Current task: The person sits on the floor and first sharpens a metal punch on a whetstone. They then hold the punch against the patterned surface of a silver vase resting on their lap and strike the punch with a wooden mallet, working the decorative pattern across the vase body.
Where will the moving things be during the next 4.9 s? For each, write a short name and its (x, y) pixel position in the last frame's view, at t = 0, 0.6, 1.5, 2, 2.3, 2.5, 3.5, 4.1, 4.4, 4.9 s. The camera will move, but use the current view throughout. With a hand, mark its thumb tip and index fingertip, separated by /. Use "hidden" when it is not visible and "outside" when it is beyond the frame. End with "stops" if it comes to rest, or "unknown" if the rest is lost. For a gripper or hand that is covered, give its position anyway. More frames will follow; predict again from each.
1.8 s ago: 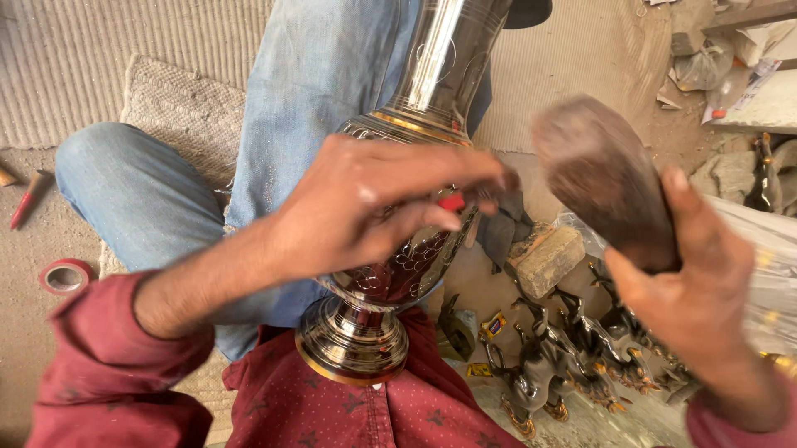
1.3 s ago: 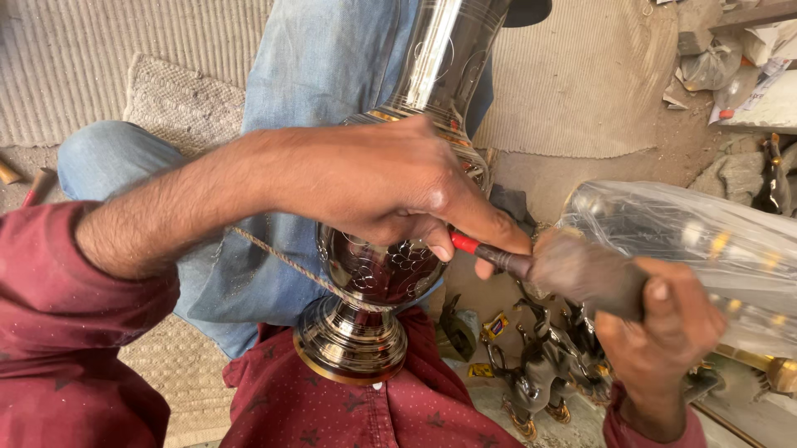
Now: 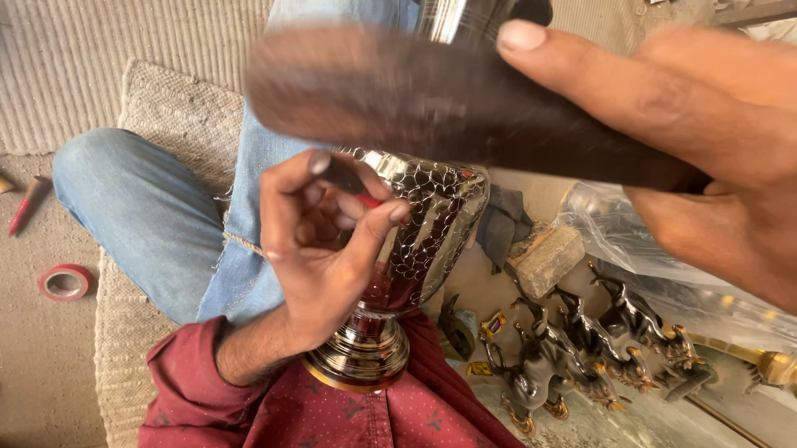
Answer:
metal punch with red band: (347, 182) (428, 199) (504, 197) (534, 253) (493, 203) (430, 180) (550, 236) (560, 259) (540, 219) (472, 197)
dark wooden mallet: (473, 112) (538, 146) (630, 221) (622, 252) (708, 166) (564, 132) (599, 232) (678, 283) (702, 210) (698, 167)
left hand: (399, 205)/(344, 168) (443, 215)/(430, 169) (486, 233)/(525, 171) (490, 254)/(572, 231) (472, 224)/(507, 172) (453, 213)/(433, 155) (517, 247)/(585, 204) (507, 259)/(593, 241) (507, 234)/(566, 197) (494, 217)/(476, 175)
right hand: (628, 149)/(550, 57) (660, 172)/(664, 134) (593, 263)/(684, 212) (613, 276)/(688, 253) (628, 235)/(646, 167) (652, 220)/(664, 148) (600, 267)/(653, 226) (592, 276)/(645, 266) (625, 256)/(667, 233) (655, 215)/(681, 179)

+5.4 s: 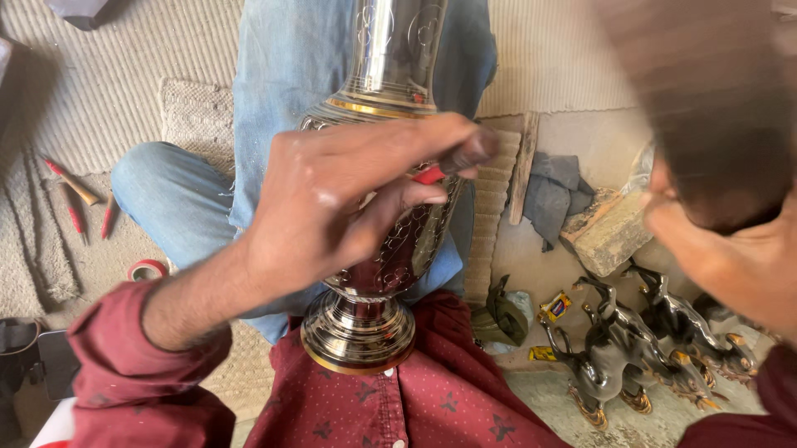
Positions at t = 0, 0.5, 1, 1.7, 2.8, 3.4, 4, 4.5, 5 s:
metal punch with red band: (453, 162) (491, 223) (489, 242) (505, 236) (396, 139) (379, 157) (471, 178) (510, 202) (503, 229)
dark wooden mallet: (704, 106) (583, 232) (630, 308) (590, 272) (599, 70) (502, 99) (585, 153) (625, 228) (580, 246)
left hand: (430, 186)/(462, 127) (449, 231)/(542, 197) (443, 249)/(544, 247) (461, 230)/(551, 246) (401, 163)/(391, 99) (399, 161)/(355, 119) (453, 198)/(503, 141) (459, 229)/(546, 196) (456, 246)/(543, 212)
right hand: (640, 192)/(680, 95) (562, 258)/(623, 225) (563, 267)/(618, 266) (558, 260)/(615, 262) (655, 158)/(625, 64) (643, 133)/(617, 23) (632, 214)/(687, 167) (547, 267)/(643, 238) (557, 261)/(673, 255)

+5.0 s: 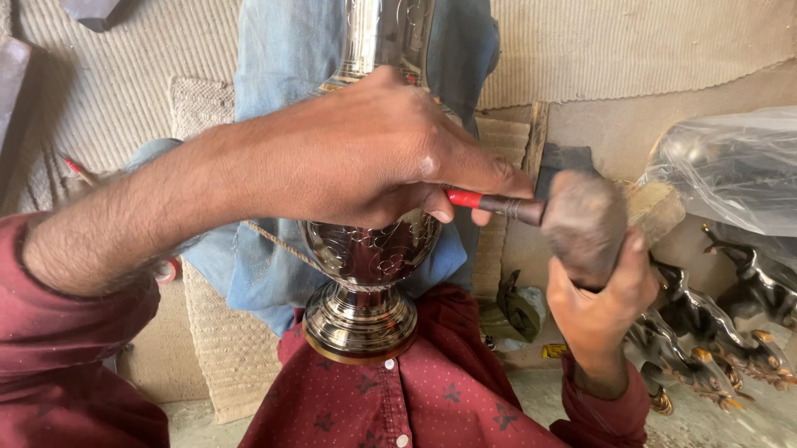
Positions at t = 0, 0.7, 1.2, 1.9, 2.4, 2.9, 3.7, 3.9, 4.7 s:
metal punch with red band: (494, 204) (494, 189) (346, 180) (427, 173) (492, 178) (518, 218) (460, 175) (426, 173) (417, 188)
dark wooden mallet: (585, 230) (602, 218) (555, 208) (696, 127) (571, 136) (628, 193) (718, 145) (685, 129) (650, 132)
left hand: (447, 224)/(534, 185) (465, 190)/(556, 162) (387, 207)/(324, 165) (438, 188)/(428, 152) (454, 196)/(512, 145) (449, 229)/(551, 197) (439, 197)/(461, 155) (425, 193)/(423, 161) (426, 202)/(407, 182)
right hand: (563, 247)/(684, 235) (546, 254)/(654, 233) (452, 262)/(512, 221) (620, 202)/(688, 138) (605, 205)/(646, 129) (553, 242)/(650, 202) (637, 189)/(696, 139) (623, 175)/(632, 131) (656, 213)/(658, 133)

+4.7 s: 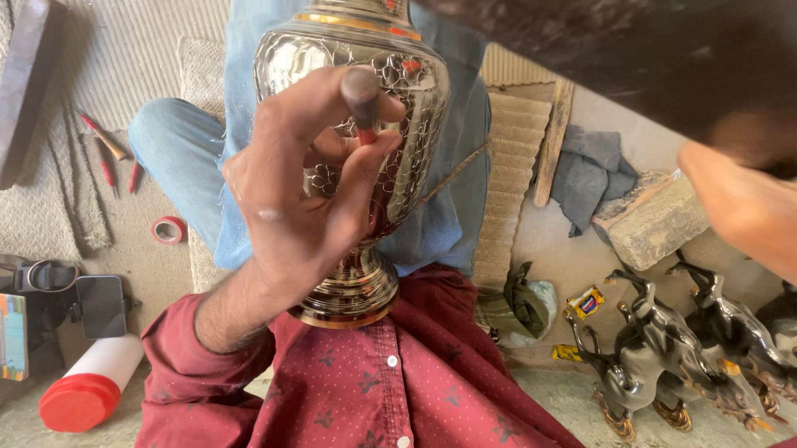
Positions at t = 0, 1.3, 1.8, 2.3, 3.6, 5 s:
metal punch with red band: (364, 107) (478, 198) (470, 222) (413, 117) (373, 132) (451, 239)
dark wooden mallet: (660, 62) (622, 219) (609, 264) (692, 139) (640, 99) (543, 254)
left hand: (381, 131)/(344, 90) (435, 212)/(521, 184) (408, 217)/(528, 222) (391, 148)/(416, 86) (378, 155)/(357, 112) (399, 226)/(499, 236)
right hand: (665, 168)/(668, 59) (521, 254)/(609, 232) (512, 255)/(597, 251) (588, 197)/(707, 147) (592, 160)/(617, 54) (513, 262)/(573, 254)

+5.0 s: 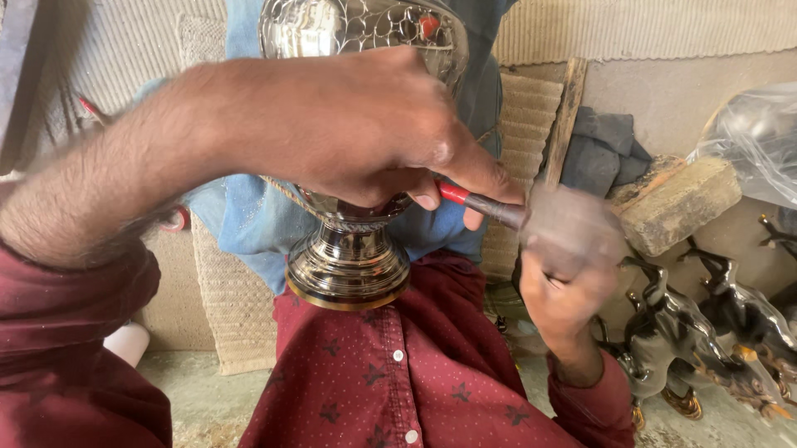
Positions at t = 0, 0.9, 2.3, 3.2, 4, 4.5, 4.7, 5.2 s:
metal punch with red band: (482, 204) (387, 77) (453, 126) (462, 220) (393, 101) (373, 84) (351, 81) (296, 116)
dark wooden mallet: (570, 231) (717, 66) (653, 144) (667, 326) (715, 197) (581, 62) (618, 46) (655, 38)
left hand: (420, 191)/(540, 198) (373, 119)/(376, 41) (416, 155)/(475, 94) (395, 209)/(509, 222) (375, 129)/(390, 44) (361, 122)/(358, 39) (344, 122)/(317, 45) (332, 138)/(264, 95)
right hand: (536, 241)/(607, 230) (638, 127)/(662, 87) (596, 212)/(700, 130) (540, 247)/(577, 243) (633, 179)/(719, 156) (623, 136)/outside (649, 132)/outside (680, 137)/(710, 39)

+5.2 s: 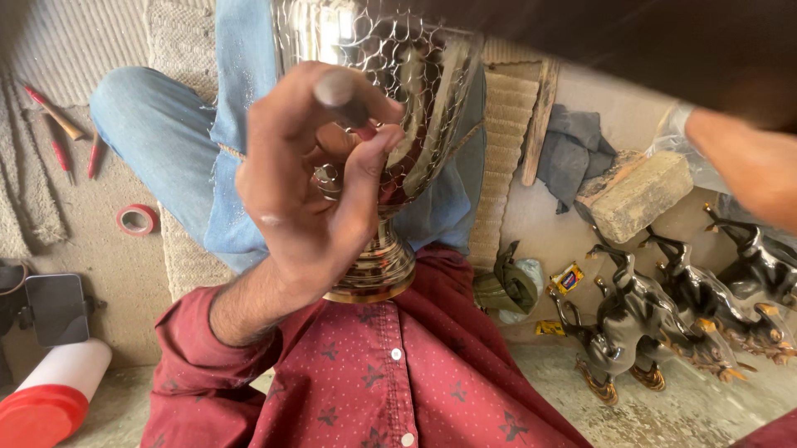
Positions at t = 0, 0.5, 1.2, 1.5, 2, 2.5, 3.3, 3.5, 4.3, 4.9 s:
metal punch with red band: (350, 109) (379, 131) (476, 150) (485, 192) (472, 240) (446, 137) (348, 165) (336, 157) (451, 184) (464, 230)
dark wooden mallet: (648, 50) (536, 68) (679, 148) (580, 187) (632, 320) (672, 202) (496, 95) (488, 88) (675, 174) (648, 295)
left hand: (376, 132)/(329, 89) (391, 139)/(353, 88) (434, 175)/(490, 119) (452, 204)/(530, 170) (427, 220)/(527, 248) (422, 164)/(456, 108) (371, 158)/(321, 127) (371, 161)/(313, 129) (418, 195)/(463, 160) (426, 232)/(498, 218)
right hand: (666, 134)/(694, 52) (662, 157)/(674, 105) (598, 211)/(691, 149) (555, 237)/(653, 208) (534, 247)/(567, 247) (596, 207)/(710, 165) (585, 136)/(573, 107) (478, 98)/(454, 71) (595, 226)/(663, 159) (555, 261)/(646, 278)

